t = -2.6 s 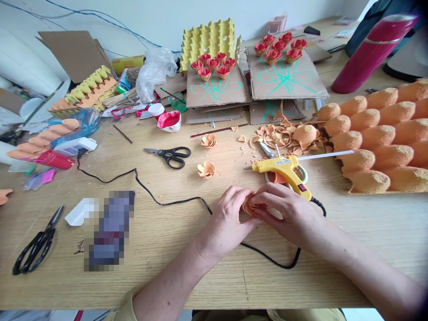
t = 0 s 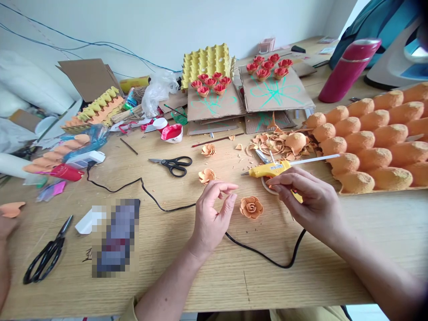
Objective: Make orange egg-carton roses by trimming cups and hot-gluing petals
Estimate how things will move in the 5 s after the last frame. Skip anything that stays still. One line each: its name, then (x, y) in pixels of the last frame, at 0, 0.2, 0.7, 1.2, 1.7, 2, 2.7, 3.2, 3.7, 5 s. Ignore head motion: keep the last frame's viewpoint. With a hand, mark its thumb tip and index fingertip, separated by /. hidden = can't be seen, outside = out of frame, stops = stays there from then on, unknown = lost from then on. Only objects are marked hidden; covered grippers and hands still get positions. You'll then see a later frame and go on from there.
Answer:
layered orange egg-carton rose: (251, 208) (251, 208) (251, 208) (252, 207) (246, 203) (246, 204) (181, 168) (191, 168) stops
small orange four-petal piece: (207, 175) (207, 175) (207, 175) (207, 175) (207, 175) (207, 175) (207, 175) (207, 175) (207, 174) (225, 190)
orange egg-carton petal cup: (207, 177) (207, 177) (207, 177) (207, 177) (207, 177) (207, 177) (207, 177) (207, 177) (207, 177) (224, 192)
left hand: (234, 194)/(238, 192) (242, 205)/(246, 211) (242, 201)/(241, 197) (258, 219)/(256, 192) (251, 211)/(248, 188) (252, 213)/(247, 187) (185, 173)/(179, 161) (192, 173)/(193, 161) (210, 184)/(211, 167) (234, 196)/(232, 179)
right hand: (277, 187)/(270, 188) (268, 200)/(260, 190) (307, 191)/(296, 202) (320, 162)/(317, 185) (306, 170)/(303, 189) (303, 171)/(299, 190) (293, 174)/(293, 194) (289, 178)/(287, 195) (294, 180)/(290, 198) (283, 186)/(288, 202)

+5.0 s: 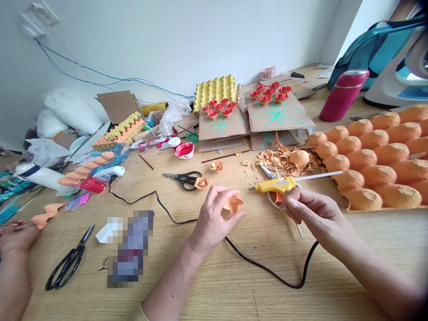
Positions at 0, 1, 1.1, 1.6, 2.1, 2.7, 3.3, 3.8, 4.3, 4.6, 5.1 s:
small orange four-petal piece: (233, 203) (253, 218) (254, 219) (254, 218) (256, 219) (258, 215) (258, 214) (259, 215) (256, 217) (257, 216) (264, 225)
left hand: (242, 210)/(240, 194) (262, 233)/(261, 208) (260, 233)/(262, 209) (261, 232)/(259, 210) (262, 234)/(261, 211) (259, 225)/(260, 203) (260, 219)/(254, 208) (259, 217)/(253, 210) (255, 218)/(252, 214) (258, 217)/(250, 212) (262, 227)/(257, 219)
right hand: (287, 201)/(293, 217) (284, 199)/(283, 197) (287, 196)/(291, 192) (289, 195)/(292, 190) (283, 199)/(291, 193) (271, 216)/(264, 213) (270, 220)/(261, 215) (269, 223)/(255, 210) (270, 221)/(258, 220) (267, 224)/(255, 212) (269, 218)/(264, 217)

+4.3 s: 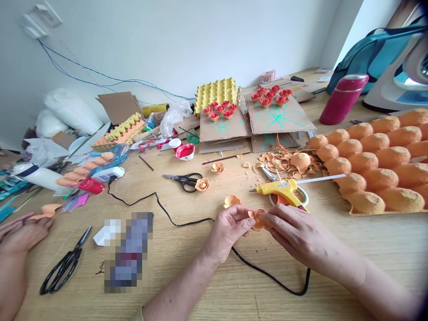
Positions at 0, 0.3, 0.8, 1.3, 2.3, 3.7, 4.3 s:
small orange four-petal piece: (259, 219) (260, 219) (267, 227) (270, 229) (260, 220) (259, 224) (259, 224)
left hand: (258, 221)/(254, 216) (260, 220)/(252, 215) (264, 230)/(258, 221) (266, 236)/(265, 228) (258, 225)/(253, 219) (256, 231)/(258, 229) (255, 230)/(258, 229)
right hand: (272, 224)/(260, 223) (270, 227)/(257, 215) (271, 220)/(267, 219) (271, 219)/(271, 226) (271, 224)/(266, 224) (264, 224)/(259, 229) (265, 224)/(261, 227)

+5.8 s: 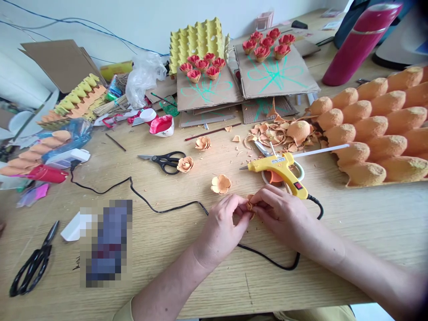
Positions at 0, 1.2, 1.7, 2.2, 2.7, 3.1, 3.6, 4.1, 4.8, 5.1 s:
small orange four-petal piece: (249, 205) (253, 204) (240, 192) (231, 186) (222, 186) (221, 184) stops
yellow hot glue gun: (279, 167) (279, 164) (273, 165) (281, 154) (282, 160) (288, 169) (281, 176) (281, 177) (280, 181) (283, 184)
left hand: (246, 213)/(249, 212) (247, 210)/(252, 209) (240, 200)/(237, 194) (230, 197)/(228, 189) (226, 190)/(220, 184) (226, 189)/(217, 181) (225, 191)/(217, 183) (222, 191)/(218, 181) stops
right hand: (254, 204)/(252, 209) (283, 180)/(277, 180) (278, 177)/(288, 173) (294, 181)/(277, 177) (297, 195)/(270, 188) (302, 175)/(272, 195) (289, 184)/(273, 201) (288, 187)/(276, 203) (289, 191)/(276, 206) (289, 197)/(275, 205)

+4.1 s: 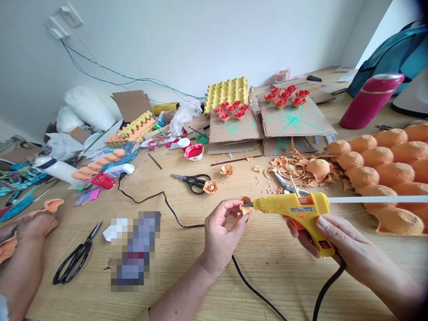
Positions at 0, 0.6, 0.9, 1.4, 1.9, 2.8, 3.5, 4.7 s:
small orange four-petal piece: (245, 207) (246, 206) (245, 206) (254, 213) (270, 226) (273, 235) (271, 230) (272, 229)
yellow hot glue gun: (302, 210) (302, 213) (304, 216) (318, 193) (290, 204) (282, 209) (286, 204) (287, 205)
left hand: (246, 214)/(243, 205) (245, 214)/(242, 206) (245, 213)/(242, 206) (251, 220)/(254, 215) (263, 233)/(269, 231) (266, 241)/(273, 241) (265, 237)/(273, 234) (267, 234)/(270, 229)
right hand: (310, 220)/(298, 235) (310, 223)/(298, 238) (311, 229)/(297, 237) (321, 210)/(304, 210) (278, 222)/(277, 215) (278, 227)/(275, 219) (277, 223)/(278, 221) (275, 229)/(273, 224)

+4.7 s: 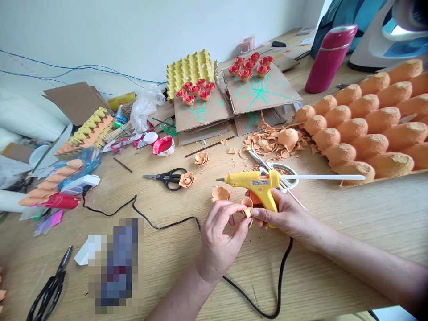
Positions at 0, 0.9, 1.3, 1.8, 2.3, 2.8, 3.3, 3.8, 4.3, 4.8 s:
small orange four-petal piece: (247, 210) (250, 211) (250, 214) (252, 208) (257, 201) (260, 195) stops
yellow hot glue gun: (259, 184) (258, 182) (259, 183) (265, 179) (268, 173) (274, 169) stops
left hand: (244, 216)/(246, 211) (240, 216)/(249, 208) (238, 215)/(246, 214) (235, 215)/(240, 213) (234, 211)/(229, 216) (234, 211)/(233, 216) (229, 209)/(232, 215) (232, 206)/(233, 220) (245, 211)/(236, 215) (241, 211)/(236, 217)
right hand: (248, 212)/(250, 205) (252, 206)/(251, 204) (252, 209)/(251, 206) (256, 206)/(251, 196) (260, 198)/(256, 192) (264, 191)/(261, 189) (263, 194)/(257, 191) stops

